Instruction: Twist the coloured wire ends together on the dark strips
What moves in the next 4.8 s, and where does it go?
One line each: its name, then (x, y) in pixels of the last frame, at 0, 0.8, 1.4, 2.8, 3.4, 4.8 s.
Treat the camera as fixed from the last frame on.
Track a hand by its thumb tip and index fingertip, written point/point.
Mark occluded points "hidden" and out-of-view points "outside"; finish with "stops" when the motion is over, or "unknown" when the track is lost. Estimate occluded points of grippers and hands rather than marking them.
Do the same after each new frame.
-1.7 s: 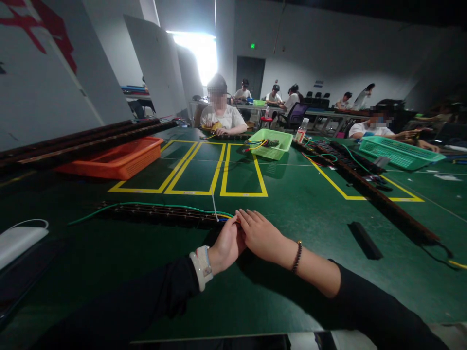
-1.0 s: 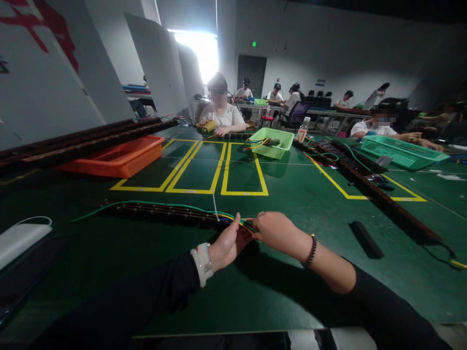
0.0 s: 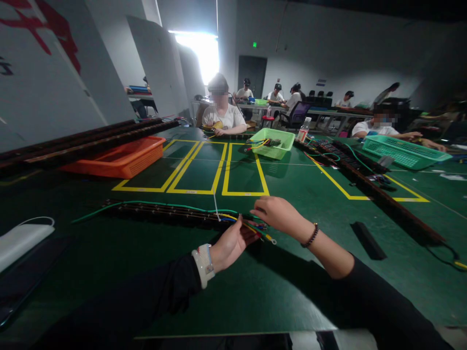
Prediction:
left hand: (243, 215)/(253, 222) (247, 217)/(253, 223) (247, 218)/(252, 223) (245, 216)/(253, 224) (249, 216)/(261, 236) (251, 217)/(266, 231)
right hand: (253, 213)/(258, 213) (260, 221)/(252, 216) (255, 226)/(260, 225) (254, 233)/(247, 229) (258, 225)/(258, 233) (247, 220)/(246, 222)

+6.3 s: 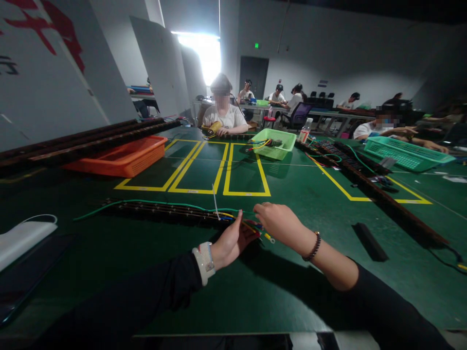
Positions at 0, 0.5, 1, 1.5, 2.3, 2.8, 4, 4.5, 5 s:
bunch of coloured wires with ring terminals: (247, 221) (246, 222) (245, 222) (246, 220) (247, 218) (248, 218) (247, 216) (247, 215) (240, 213)
left hand: (243, 213)/(252, 220) (242, 214)/(252, 222) (243, 214)/(251, 221) (247, 216)/(255, 221) (246, 216)/(256, 218) (245, 214)/(255, 224) (257, 221)/(264, 242) (258, 223)/(265, 244) (260, 224)/(266, 245)
right hand: (259, 216)/(258, 215) (254, 215)/(248, 213) (254, 244)/(247, 228) (260, 220)/(251, 216) (262, 234)/(251, 225) (265, 219)/(259, 214) (258, 224)/(256, 232) (254, 218)/(250, 207) (240, 225)/(242, 218)

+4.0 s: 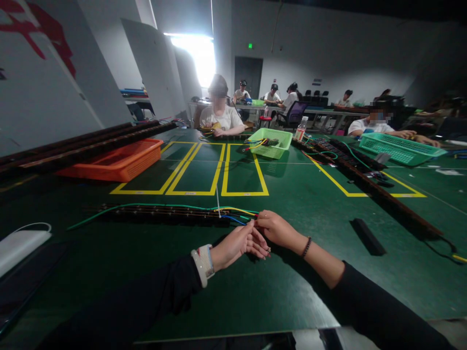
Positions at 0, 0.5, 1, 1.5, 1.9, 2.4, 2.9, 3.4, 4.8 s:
bunch of coloured wires with ring terminals: (246, 216) (245, 216) (239, 214) (240, 215) (236, 214) (232, 218) (242, 222) (244, 222) (245, 218)
left hand: (256, 221)/(264, 242) (257, 222)/(264, 243) (259, 224)/(265, 245) (246, 214)/(264, 234) (242, 213)/(257, 221) (240, 214)/(245, 219) (242, 216)/(251, 219) (241, 213)/(250, 221) (245, 215)/(250, 220)
right hand: (258, 223)/(256, 232) (253, 218)/(249, 207) (239, 225)/(241, 219) (240, 219)/(248, 222) (244, 217)/(249, 223) (242, 229)/(240, 226) (250, 239)/(253, 230) (259, 226)/(256, 223) (259, 218)/(251, 214)

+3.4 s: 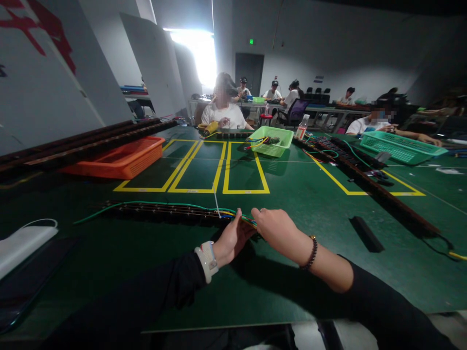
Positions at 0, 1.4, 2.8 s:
right hand: (260, 223)/(257, 220) (260, 215)/(252, 211) (261, 210)/(261, 214)

